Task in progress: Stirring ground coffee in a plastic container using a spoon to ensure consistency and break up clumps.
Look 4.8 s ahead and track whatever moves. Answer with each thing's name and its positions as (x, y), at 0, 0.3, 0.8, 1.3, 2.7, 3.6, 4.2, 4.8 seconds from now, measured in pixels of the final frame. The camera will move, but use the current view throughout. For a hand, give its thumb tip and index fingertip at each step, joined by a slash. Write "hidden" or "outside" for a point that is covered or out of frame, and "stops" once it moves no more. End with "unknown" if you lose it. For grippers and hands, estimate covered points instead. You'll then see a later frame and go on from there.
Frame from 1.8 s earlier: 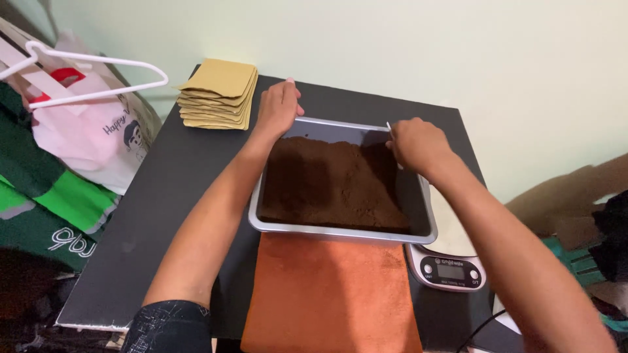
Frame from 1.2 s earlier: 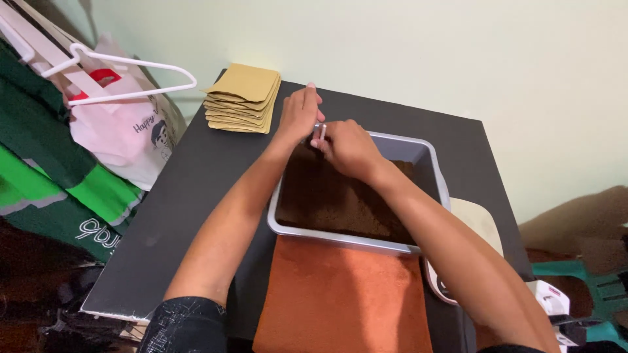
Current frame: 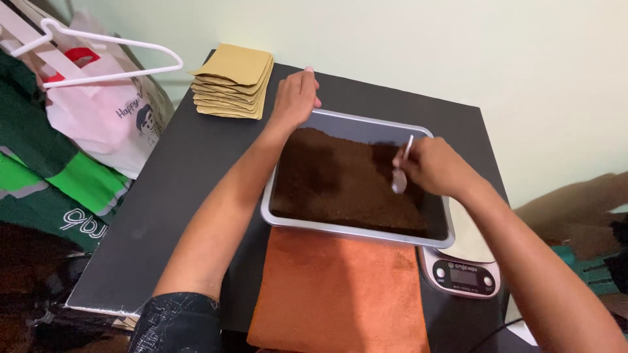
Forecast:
white plastic spoon: (403, 165) (344, 156) (317, 163) (320, 137) (309, 194) (311, 168) (318, 142) (327, 124)
left hand: (306, 69)/(319, 90) (307, 70)/(319, 91) (308, 70)/(318, 91) (307, 69)/(318, 89) (321, 91)/(317, 108) (321, 84)/(316, 107) (320, 78)/(319, 99) (316, 72)/(323, 89)
right hand: (392, 165)/(391, 167) (339, 160)/(337, 161) (317, 160)/(315, 161) (313, 141)/(310, 140) (304, 200)/(301, 206) (305, 174)/(301, 177) (312, 149)/(310, 149) (314, 128)/(310, 129)

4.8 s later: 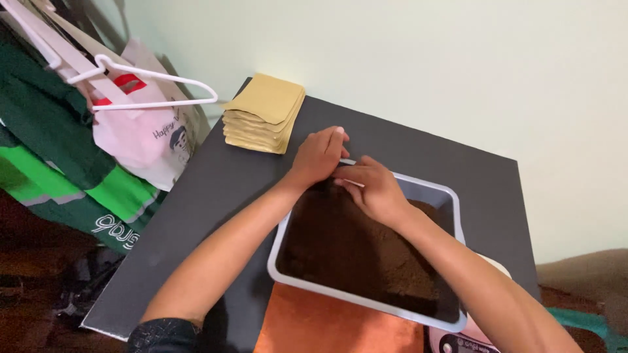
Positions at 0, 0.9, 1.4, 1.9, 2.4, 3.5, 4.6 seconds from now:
white plastic spoon: (346, 181) (381, 186) (432, 199) (423, 205) (407, 204) (381, 199) (358, 191)
left hand: (342, 129)/(348, 143) (349, 152)/(347, 156) (355, 158)/(340, 168) (355, 159)/(340, 168) (355, 153)/(343, 164) (361, 173)/(351, 169) (358, 141)/(360, 149)
right hand: (333, 185)/(329, 183) (380, 192)/(382, 193) (426, 208)/(426, 202) (419, 207)/(416, 207) (402, 204)/(398, 200) (377, 198)/(371, 196) (357, 197)/(350, 193)

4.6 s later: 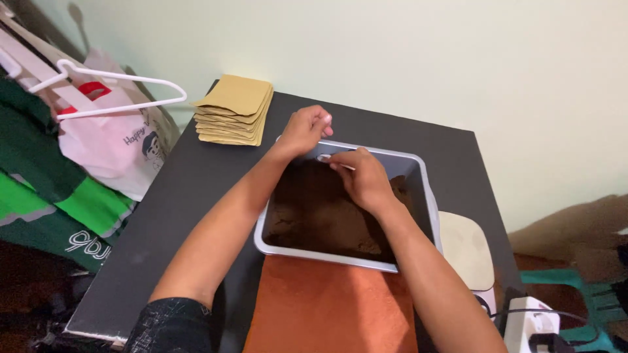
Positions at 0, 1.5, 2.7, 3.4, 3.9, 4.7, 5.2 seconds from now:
white plastic spoon: (334, 161) (321, 154) (333, 157) (380, 176) (394, 168) (386, 202) (393, 223)
left hand: (328, 118)/(331, 125) (324, 117)/(328, 111) (323, 114)/(324, 111) (337, 148)/(330, 138) (328, 130)/(320, 131) (330, 132)/(330, 130) (330, 133)/(332, 131)
right hand: (333, 167)/(326, 164) (321, 160)/(318, 159) (331, 157)/(326, 161) (381, 180)/(376, 183) (398, 178)/(400, 179) (391, 216)/(391, 215) (388, 227)/(391, 233)

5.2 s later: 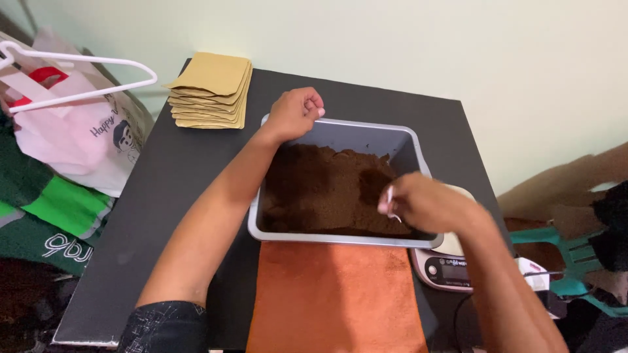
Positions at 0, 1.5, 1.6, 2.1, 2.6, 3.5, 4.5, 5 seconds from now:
white plastic spoon: (391, 202) (378, 170) (383, 165) (389, 154) (399, 175) (385, 177) (378, 172) (362, 179)
right hand: (385, 206)/(388, 212) (372, 170)/(370, 176) (379, 164)/(377, 167) (386, 150)/(383, 154) (405, 163)/(409, 164) (389, 164)/(389, 172) (387, 167)/(386, 170) (366, 174)/(365, 181)

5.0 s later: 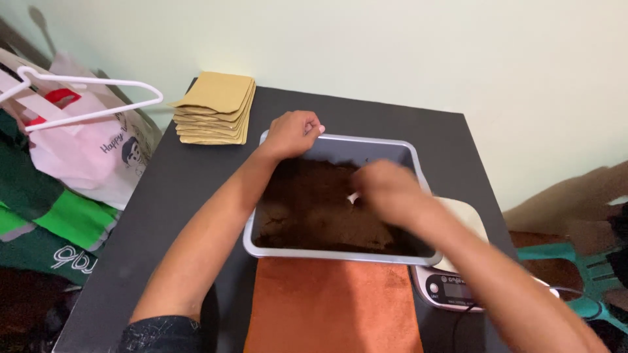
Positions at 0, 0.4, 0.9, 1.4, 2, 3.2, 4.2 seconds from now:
white plastic spoon: (359, 194) (329, 208) (333, 203) (349, 182) (320, 179) (319, 190) (290, 187)
right hand: (363, 189)/(362, 196) (333, 200)/(336, 210) (336, 190)/(341, 199) (337, 190)/(343, 187) (330, 181)/(329, 185) (315, 194)/(321, 205) (296, 187)/(298, 192)

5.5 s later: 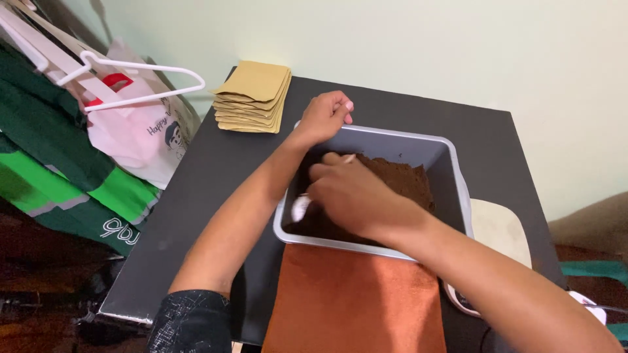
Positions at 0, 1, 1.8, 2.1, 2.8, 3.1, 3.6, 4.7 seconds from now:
white plastic spoon: (317, 191) (328, 208) (313, 202) (342, 205) (392, 179) (383, 211) (392, 215) (387, 207)
left hand: (348, 104)/(351, 112) (350, 118)/(350, 121) stops
right hand: (325, 199)/(326, 211) (332, 203)/(335, 217) (313, 199)/(319, 205) (336, 200)/(344, 211) (385, 188)/(393, 197) (381, 213)/(391, 221) (390, 219)/(394, 226) (347, 308)/(349, 301)

